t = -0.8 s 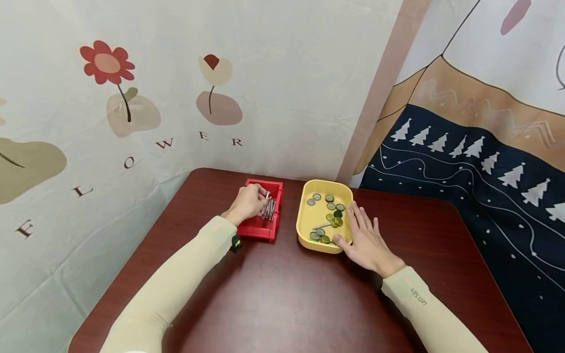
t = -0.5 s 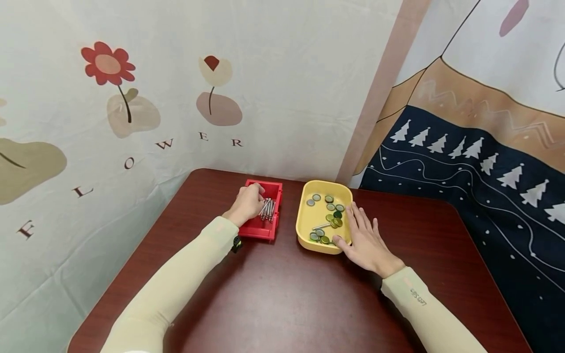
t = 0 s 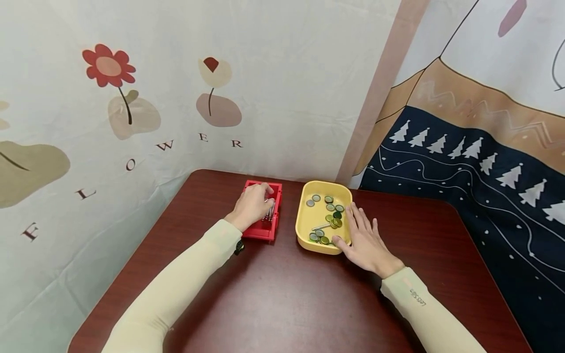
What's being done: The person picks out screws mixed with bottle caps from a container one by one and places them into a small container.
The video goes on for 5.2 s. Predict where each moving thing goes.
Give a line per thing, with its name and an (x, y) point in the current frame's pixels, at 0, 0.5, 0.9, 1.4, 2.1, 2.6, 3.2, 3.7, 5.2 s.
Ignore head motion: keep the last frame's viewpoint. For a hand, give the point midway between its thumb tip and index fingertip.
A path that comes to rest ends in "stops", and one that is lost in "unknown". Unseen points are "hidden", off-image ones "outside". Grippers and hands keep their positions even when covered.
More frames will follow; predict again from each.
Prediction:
silver screw: (321, 227) (321, 227) (321, 227) (321, 227) hidden hidden hidden (326, 216) (297, 208)
left hand: (264, 196) (281, 196) (300, 203) (318, 212) (320, 222) (321, 221) (318, 222) (320, 218) (294, 202)

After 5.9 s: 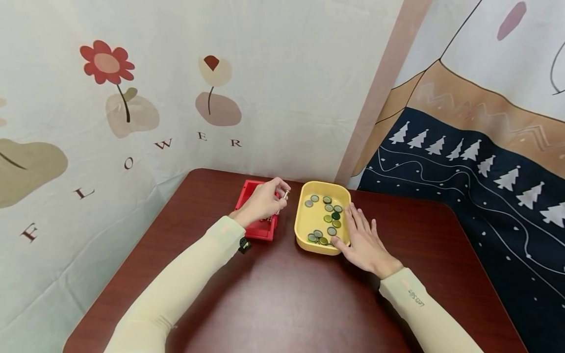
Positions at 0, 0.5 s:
silver screw: (283, 199) (272, 196)
left hand: (279, 196) (266, 194)

